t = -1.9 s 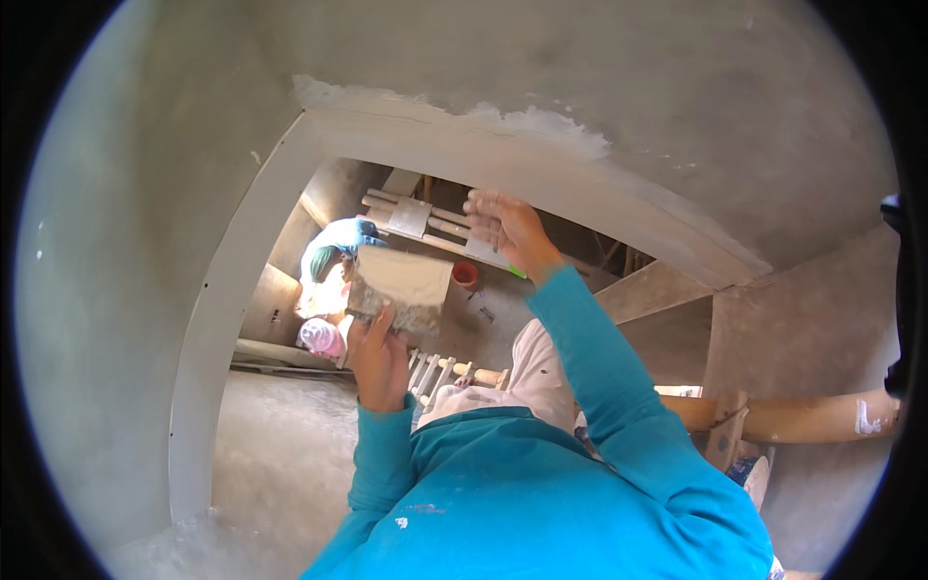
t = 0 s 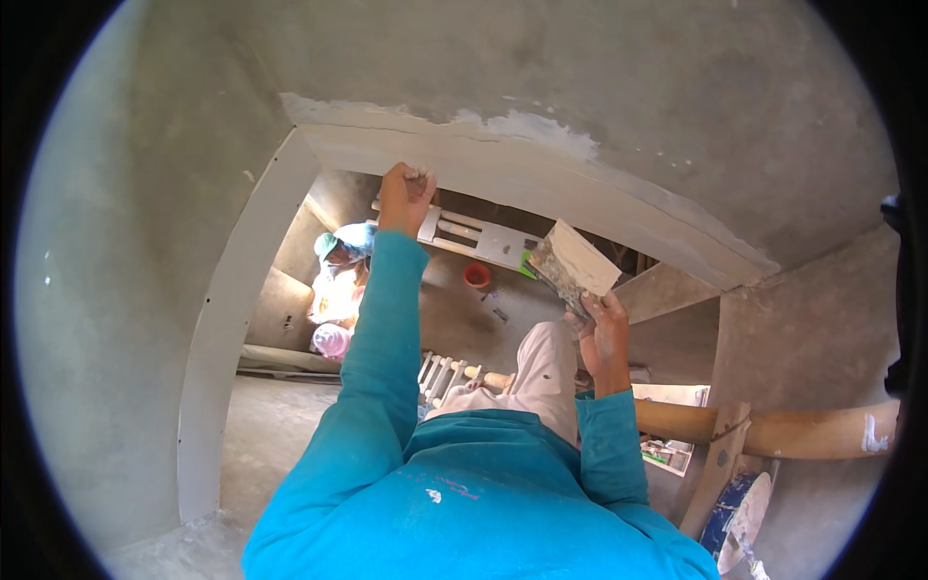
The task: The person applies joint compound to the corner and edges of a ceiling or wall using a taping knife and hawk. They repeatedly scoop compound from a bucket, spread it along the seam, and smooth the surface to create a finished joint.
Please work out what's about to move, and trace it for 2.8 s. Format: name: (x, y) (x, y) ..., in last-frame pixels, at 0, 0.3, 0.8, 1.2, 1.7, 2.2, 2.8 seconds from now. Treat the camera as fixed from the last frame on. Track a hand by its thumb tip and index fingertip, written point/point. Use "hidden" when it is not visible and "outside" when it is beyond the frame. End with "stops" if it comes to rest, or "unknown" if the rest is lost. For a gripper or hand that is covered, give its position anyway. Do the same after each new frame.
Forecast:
wide metal scraper with compound: (573, 270) (574, 270) (562, 272) (537, 266) (508, 278) (535, 270) (481, 259)
left hand: (416, 168)/(414, 170) (416, 210)/(416, 210) (410, 381)/(404, 373) (412, 339)/(398, 326) (475, 309)/(492, 298) (416, 348)/(413, 341) (446, 305)/(453, 303)
right hand: (588, 295)/(587, 279) (588, 297)/(588, 281) (578, 299)/(576, 282) (556, 293)/(552, 276) (525, 302)/(520, 283) (549, 300)/(545, 283) (500, 286)/(494, 271)

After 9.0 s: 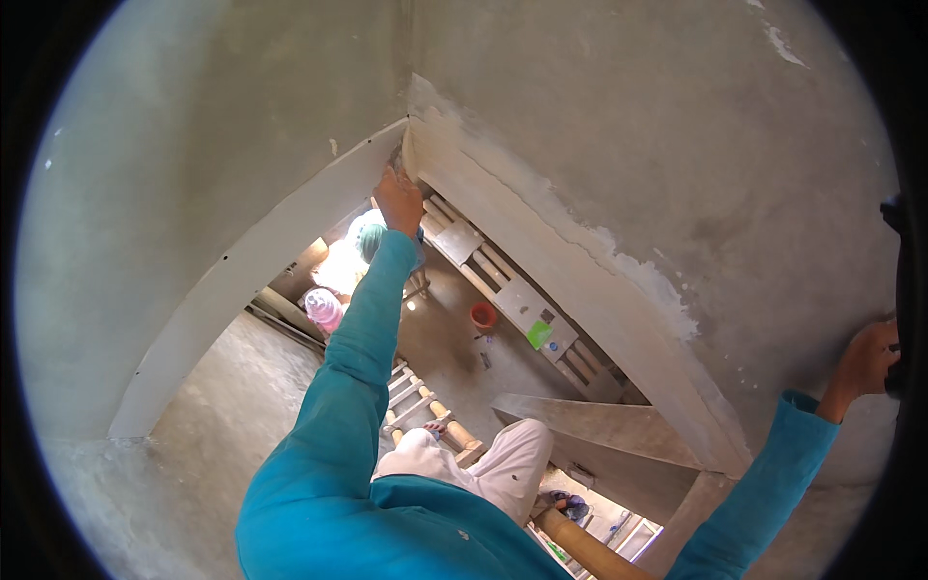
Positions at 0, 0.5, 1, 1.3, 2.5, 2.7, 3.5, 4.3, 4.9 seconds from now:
wide metal scraper with compound: (405, 157) (384, 199) (436, 298) (514, 341) (566, 385) (555, 385) (544, 370) (573, 401) (608, 454)
left hand: (402, 172)/(390, 164) (383, 217)/(376, 211) (408, 315)/(413, 299) (449, 337)/(458, 325) (387, 268)/(389, 274) (357, 448)/(353, 444) (399, 408)/(397, 373) (520, 401)/(525, 398) (583, 453)/(589, 442)

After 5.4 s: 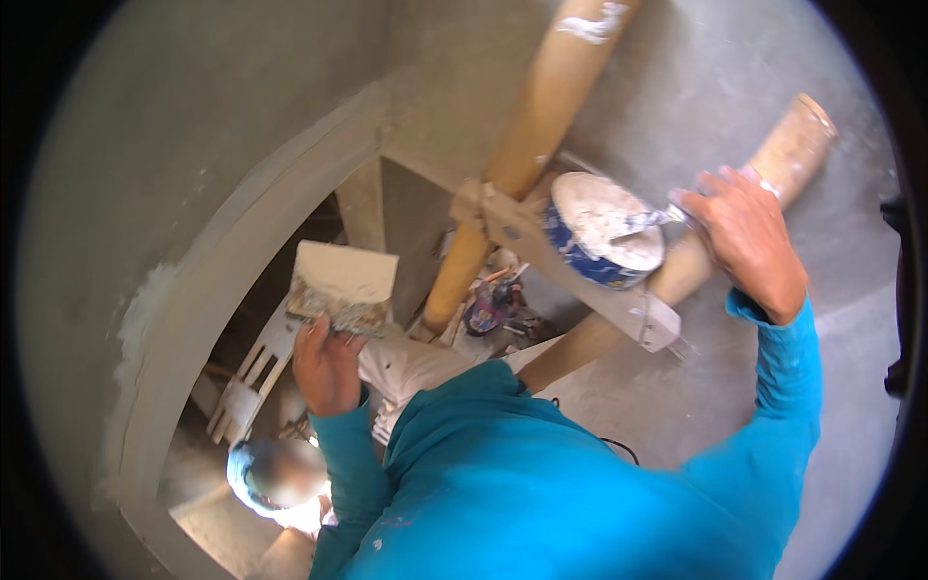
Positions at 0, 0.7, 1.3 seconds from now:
wide metal scraper with compound: (342, 287) (281, 307) (213, 380)
narrow putty knife with handle: (664, 217) (421, 268) (324, 329)
left hand: (319, 321)/(327, 295) (273, 343)/(272, 315) (230, 416)/(227, 396)
right hand: (711, 220)/(692, 192) (468, 314)/(436, 268) (368, 343)/(326, 322)

